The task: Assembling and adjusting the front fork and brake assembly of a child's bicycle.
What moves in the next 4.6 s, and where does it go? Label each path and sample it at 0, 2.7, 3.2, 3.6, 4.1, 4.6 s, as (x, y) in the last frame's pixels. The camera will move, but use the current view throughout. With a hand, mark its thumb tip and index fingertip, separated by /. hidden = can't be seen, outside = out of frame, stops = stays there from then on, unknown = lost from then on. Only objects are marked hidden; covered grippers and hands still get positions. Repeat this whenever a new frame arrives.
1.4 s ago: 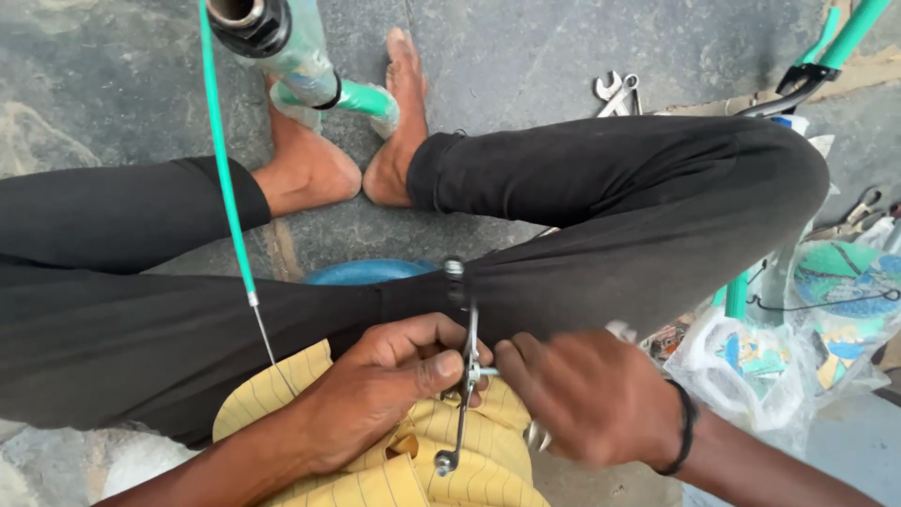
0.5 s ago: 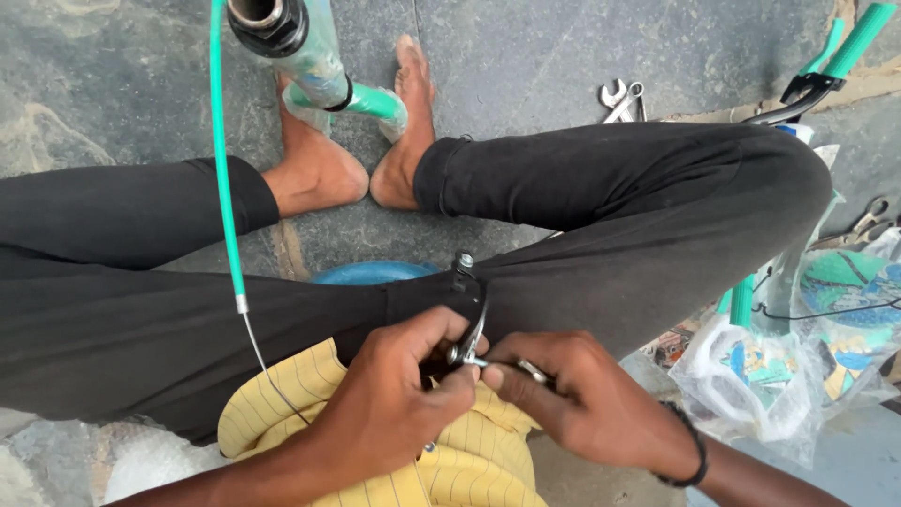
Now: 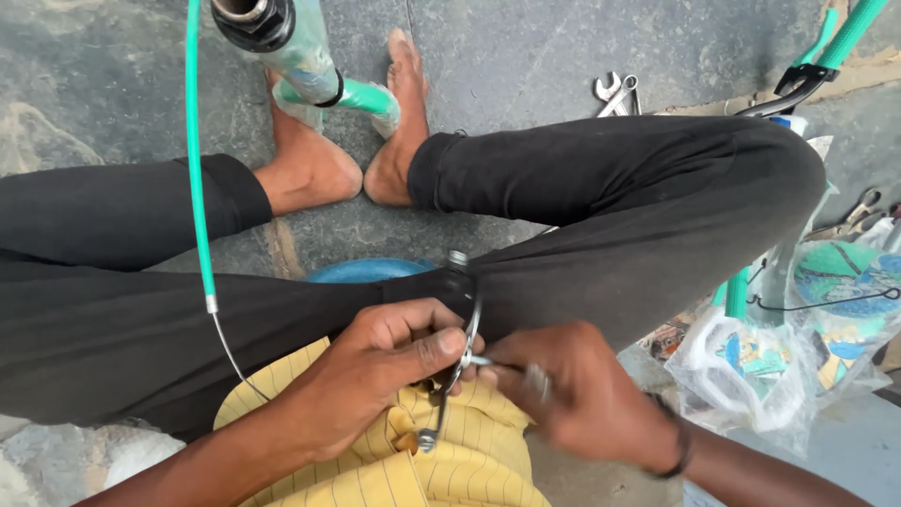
black brake caliper: (463, 352) (379, 244) (376, 251) (368, 250) (361, 262) (360, 261)
left hand: (464, 336)/(473, 361) (348, 227)/(362, 257) (347, 226)/(366, 265) (341, 231)/(360, 266) (335, 236)/(348, 273) (332, 240)/(351, 273)

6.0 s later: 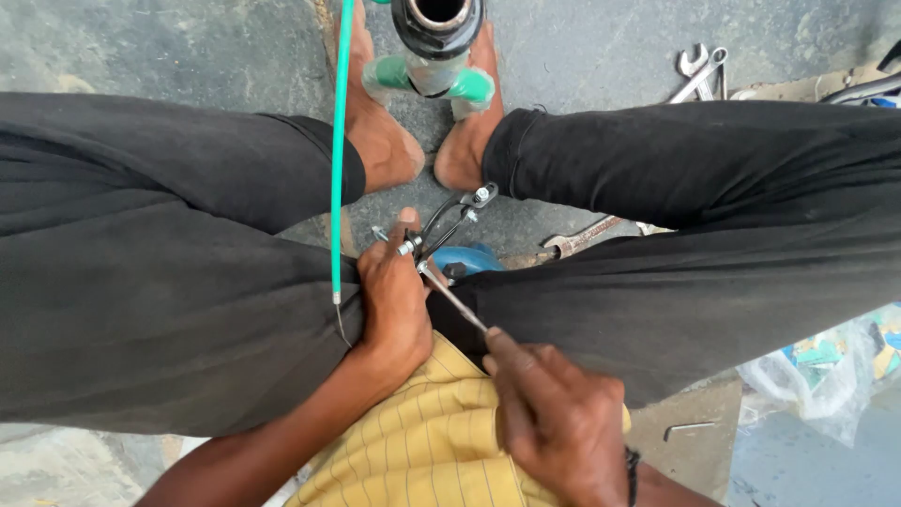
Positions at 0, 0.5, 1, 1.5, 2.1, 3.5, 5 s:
black brake caliper: (431, 235) (470, 241) (366, 289) (383, 294) (439, 312) (419, 446) (453, 408)
small silver spanner: hidden hidden hidden hidden (550, 300) (462, 408) (507, 339)
red-handled screwdriver: (479, 325) (852, 291) (720, 297) (673, 299) hidden hidden hidden
left hand: (402, 211)/(416, 248) (453, 246)/(452, 273) (347, 307)/(367, 315) unknown
right hand: (499, 362)/(495, 330) (832, 338)/(822, 312) (686, 304)/(695, 298) (652, 239)/(677, 226) (470, 199)/(477, 162) (452, 423)/(466, 401) (497, 352)/(501, 335)

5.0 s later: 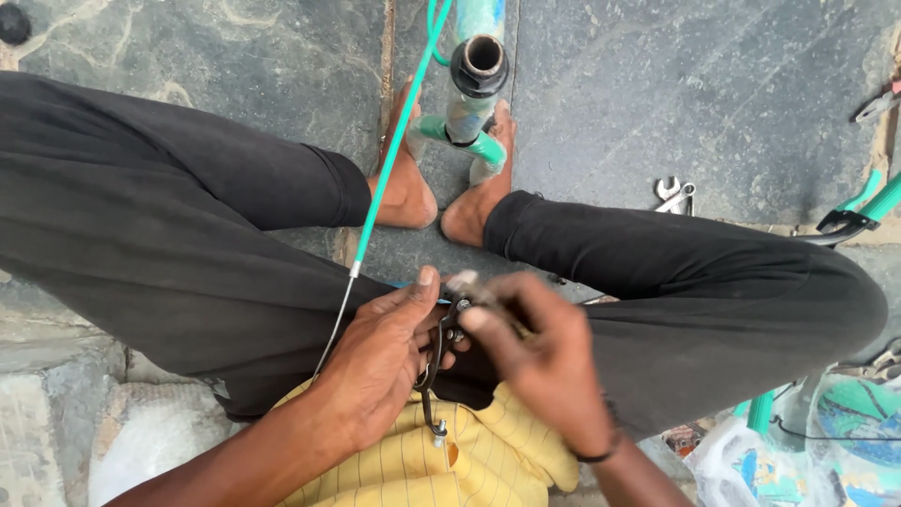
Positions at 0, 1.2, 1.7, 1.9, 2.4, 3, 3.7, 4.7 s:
black brake caliper: (436, 359) (429, 354) (424, 355) (420, 348) (437, 352) (432, 339) (438, 360) (444, 345)
small silver spanner: (490, 300) (488, 295) (479, 297) (470, 311) (491, 319) (470, 319) (495, 315) (486, 317)
left hand: (428, 277)/(468, 289) (432, 271)/(468, 288) (430, 268)/(466, 291) (426, 267)/(458, 288) (447, 270)/(479, 292) (443, 267)/(467, 295) (457, 274)/(482, 302) (458, 279)/(466, 327)
right hand: (480, 310)/(486, 296) (515, 298)/(508, 283) (498, 301)/(497, 286) (484, 324)/(492, 324) (507, 319)/(510, 304) (481, 339)/(482, 352) (506, 322)/(518, 317) (497, 318)/(528, 322)

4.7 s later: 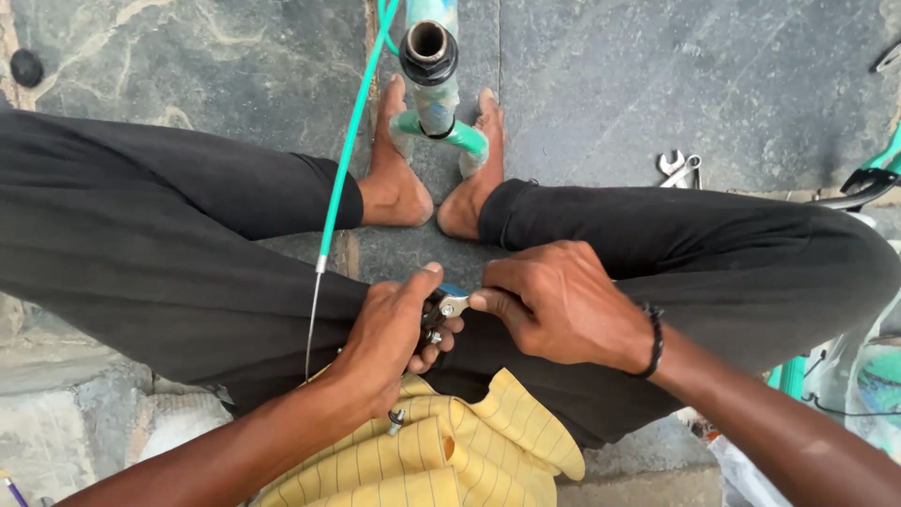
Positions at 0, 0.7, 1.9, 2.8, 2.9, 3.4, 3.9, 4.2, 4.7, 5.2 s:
black brake caliper: (428, 335) (360, 343) (398, 353) (380, 383) (386, 373) (403, 356) (407, 358) (411, 357) (413, 346) (413, 341)
small silver spanner: (463, 303) (552, 267) (443, 338) (399, 343) (402, 330) (422, 312) (428, 296) (419, 301) (431, 293) (477, 287)
left hand: (435, 269)/(449, 316) (375, 263)/(391, 312) (425, 292)/(408, 338) (401, 287)/(419, 337) (393, 283)/(415, 332) (404, 323)/(422, 308) (394, 290)/(416, 301) (390, 288)/(403, 296) (392, 279)/(408, 290) (394, 270)/(431, 293)
right hand: (474, 303)/(507, 304) (520, 290)/(512, 305) (457, 353)/(455, 371) (412, 357)/(431, 334) (413, 351)/(424, 333) (419, 324)/(431, 316) (413, 311)/(436, 300) (418, 315)/(438, 312) (426, 314)/(432, 305) (458, 310)/(464, 293)

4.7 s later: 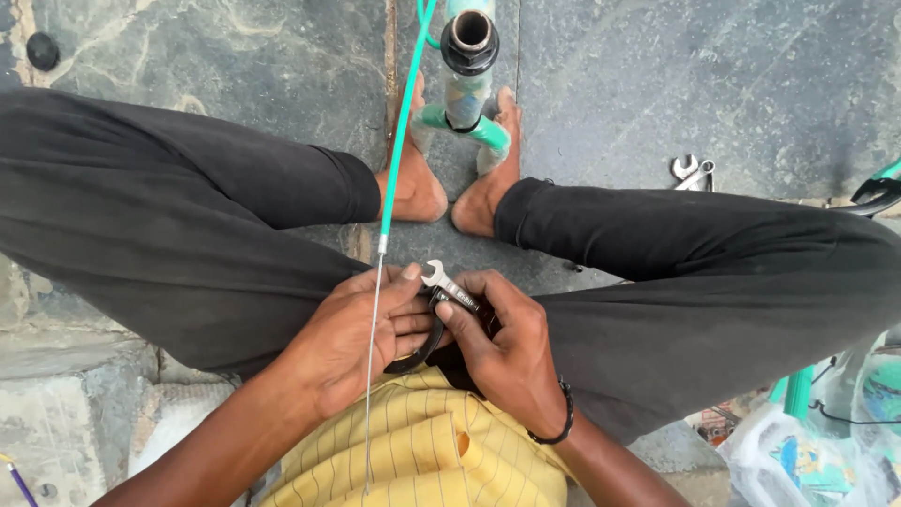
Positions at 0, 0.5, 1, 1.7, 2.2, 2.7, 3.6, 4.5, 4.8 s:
black brake caliper: (431, 339) (432, 334) (430, 335) (426, 340) (426, 341) (420, 350) (185, 74) hidden hidden
small silver spanner: (452, 287) (499, 284) (469, 283) (460, 293) (444, 300) (452, 304) (648, 99) (535, 62) (520, 51)
green brake cable: (401, 127) (401, 127) (401, 127) (401, 127) (401, 127) (401, 127) (401, 127) outside (261, 146)
mint green bicycle frame with fork: (469, 49) (469, 49) (469, 49) (469, 49) (469, 49) (469, 49) (469, 49) outside outside
left hand: (414, 272)/(428, 283) (418, 262)/(451, 288) (417, 262)/(450, 285) (413, 265)/(447, 288) (415, 266)/(442, 299) (413, 277)/(442, 300) (285, 109)/(264, 99) outside (478, 132)/(457, 79)
right hand: (446, 308)/(452, 299) (479, 305)/(485, 289) (468, 297)/(486, 286) (498, 304)/(479, 293) (488, 285)/(439, 282) (483, 297)/(474, 276) (641, 96)/(627, 127) (557, 19)/(572, 10) (524, 34)/(552, 25)

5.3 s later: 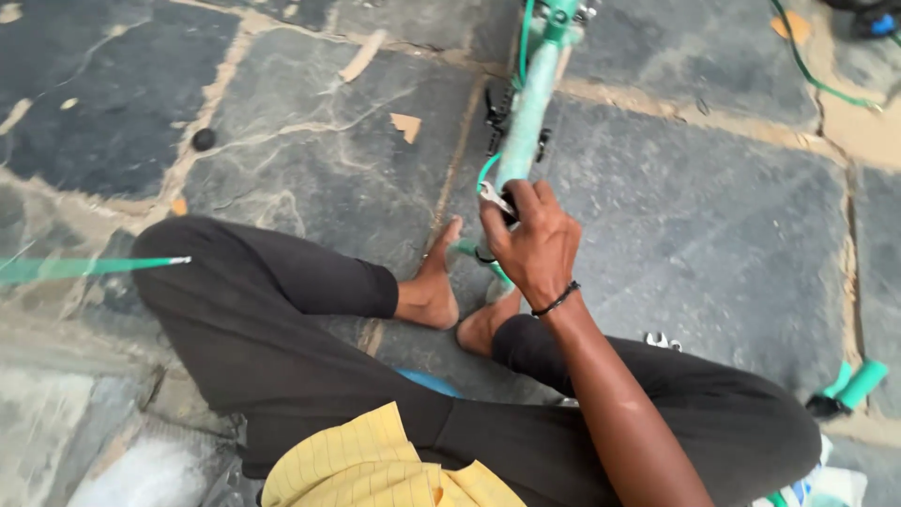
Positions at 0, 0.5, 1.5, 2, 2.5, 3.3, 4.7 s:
small silver spanner: (497, 199) (515, 209) (523, 206) hidden hidden (596, 334) (596, 334)
green brake cable: (77, 266) (485, 175) stops
mint green bicycle frame with fork: (527, 124) (521, 132) (524, 131) (454, 240) (378, 163) (510, 184) (511, 168)
left hand: (464, 283)/(448, 224) (463, 289)/(449, 214) (497, 268)/(479, 240) (474, 277)/(459, 264) (366, 252)/(355, 245) (509, 277)/(490, 252) (499, 280)/(474, 252)
right hand: (488, 203)/(504, 196) (496, 198)/(514, 195) (520, 211)/(533, 188) (601, 441)/(611, 422) (545, 420)/(565, 423) unknown

